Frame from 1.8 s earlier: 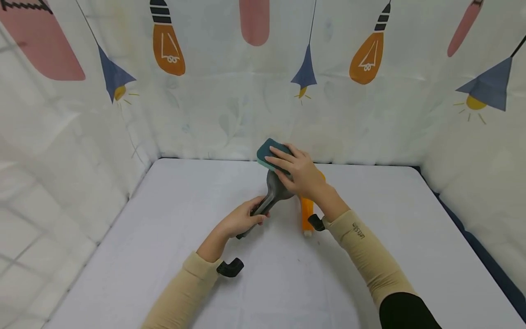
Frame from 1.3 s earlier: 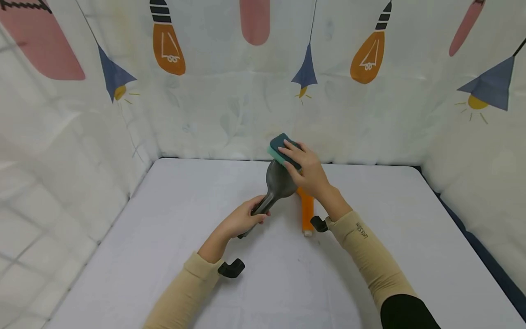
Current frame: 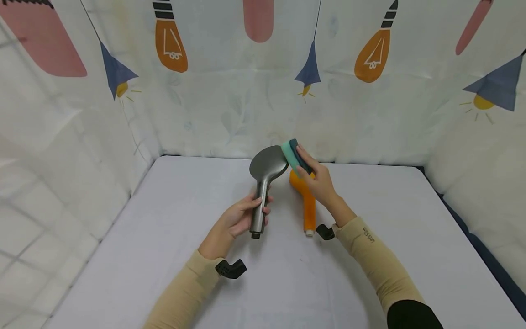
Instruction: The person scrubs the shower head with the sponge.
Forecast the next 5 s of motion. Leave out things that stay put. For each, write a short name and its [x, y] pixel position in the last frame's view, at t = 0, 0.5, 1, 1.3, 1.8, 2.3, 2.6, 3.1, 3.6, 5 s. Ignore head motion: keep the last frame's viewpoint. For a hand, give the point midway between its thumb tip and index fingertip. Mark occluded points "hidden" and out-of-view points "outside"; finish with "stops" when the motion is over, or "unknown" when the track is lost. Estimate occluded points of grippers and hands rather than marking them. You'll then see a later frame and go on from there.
grey metallic shower head: [265, 179] [260, 177] [260, 180] [262, 180] [263, 181] [266, 184] [271, 189] [269, 188] [273, 192] [270, 185]
green two-layer sponge: [296, 158] [286, 167] [284, 173] [290, 167] [289, 166] [297, 159] [302, 158] [289, 171] [292, 172] [311, 164]
left hand: [259, 194] [255, 189] [256, 191] [256, 192] [256, 193] [260, 199] [261, 208] [261, 204] [265, 209] [261, 203]
right hand: [289, 158] [278, 177] [278, 184] [280, 180] [281, 176] [291, 163] [298, 155] [278, 180] [279, 181] [302, 169]

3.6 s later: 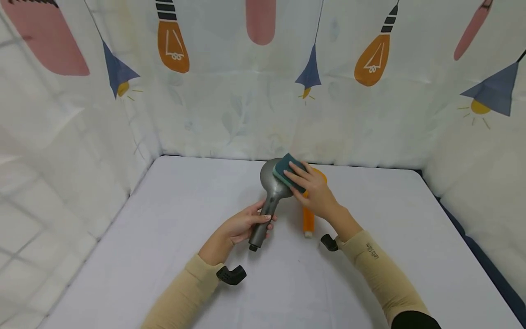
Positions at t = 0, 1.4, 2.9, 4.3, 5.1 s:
green two-layer sponge: [292, 173] [311, 165] [298, 167] [286, 170] [291, 166]
left hand: [265, 210] [261, 204] [258, 198] [261, 206] [260, 207]
right hand: [280, 182] [302, 170] [289, 174] [276, 179] [279, 174]

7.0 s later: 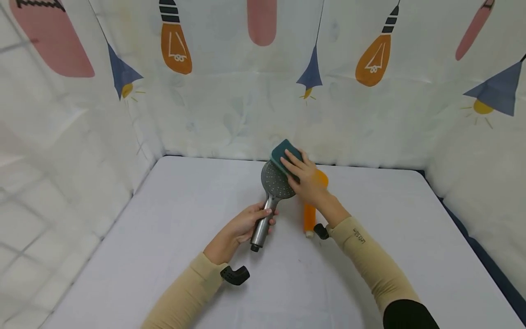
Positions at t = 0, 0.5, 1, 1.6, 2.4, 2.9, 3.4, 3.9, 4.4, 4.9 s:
grey metallic shower head: [274, 196] [276, 196] [275, 194] [269, 185] [270, 187] [270, 186] [269, 188] [268, 189] stops
green two-layer sponge: [288, 160] [297, 157] [277, 174] [283, 182] [297, 183] [294, 185] [295, 184] [299, 183] [298, 185] [304, 181]
left hand: [265, 209] [266, 210] [268, 207] [263, 199] [263, 199] [264, 198] [262, 198] [261, 201] stops
right hand: [275, 168] [283, 165] [269, 185] [277, 193] [289, 195] [288, 198] [288, 199] [292, 198] stops

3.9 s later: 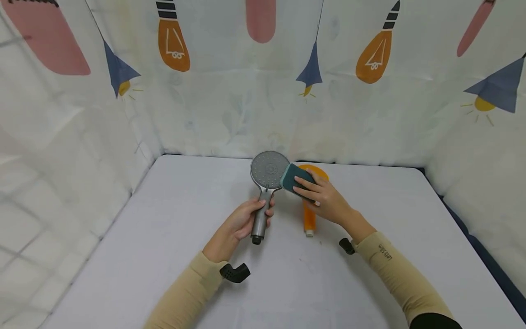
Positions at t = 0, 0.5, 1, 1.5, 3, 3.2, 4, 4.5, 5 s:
grey metallic shower head: [267, 188] [265, 189] [264, 189] [265, 192] [282, 203] [283, 202] [288, 205] [287, 202] [285, 201]
green two-layer sponge: [298, 182] [298, 184] [304, 180] [306, 180] [309, 170] [313, 167] [288, 169] [290, 165] [291, 161]
left hand: [261, 200] [259, 200] [258, 200] [260, 205] [273, 217] [275, 216] stops
right hand: [291, 197] [292, 198] [294, 194] [298, 190] [302, 174] [303, 170] [277, 176] [277, 176] [280, 172]

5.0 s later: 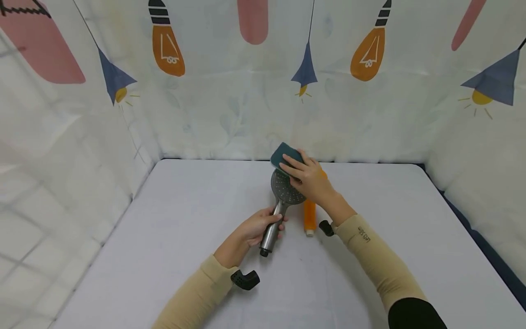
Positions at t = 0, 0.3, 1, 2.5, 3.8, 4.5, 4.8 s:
green two-layer sponge: [288, 162] [283, 169] [290, 164] [294, 172] [294, 177] [302, 167] [282, 184]
left hand: [275, 215] [276, 214] [276, 214] [268, 216] [267, 212] stops
right hand: [277, 172] [272, 179] [278, 178] [284, 183] [286, 190] [291, 176] [276, 195]

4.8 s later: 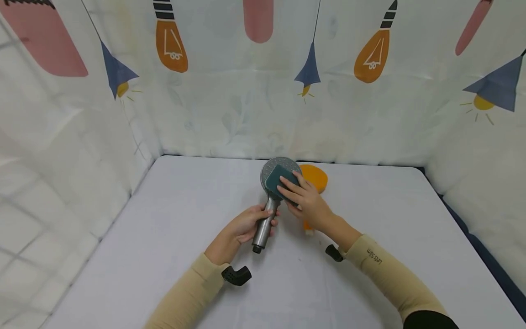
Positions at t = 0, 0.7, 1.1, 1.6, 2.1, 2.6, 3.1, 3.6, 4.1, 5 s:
grey metallic shower head: [274, 198] [272, 195] [283, 201] [279, 198] [277, 199] [278, 201] [275, 199] [272, 191] [263, 185] [261, 186]
green two-layer sponge: [284, 184] [301, 170] [296, 162] [296, 158] [292, 155] [290, 156] [267, 167] [295, 159] [285, 173] [292, 175]
left hand: [268, 211] [265, 210] [276, 215] [271, 213] [269, 213] [269, 214] [270, 213] [264, 205] [258, 200] [257, 198]
right hand: [277, 194] [291, 181] [286, 167] [284, 159] [279, 154] [278, 158] [257, 175] [284, 163] [276, 187] [281, 191]

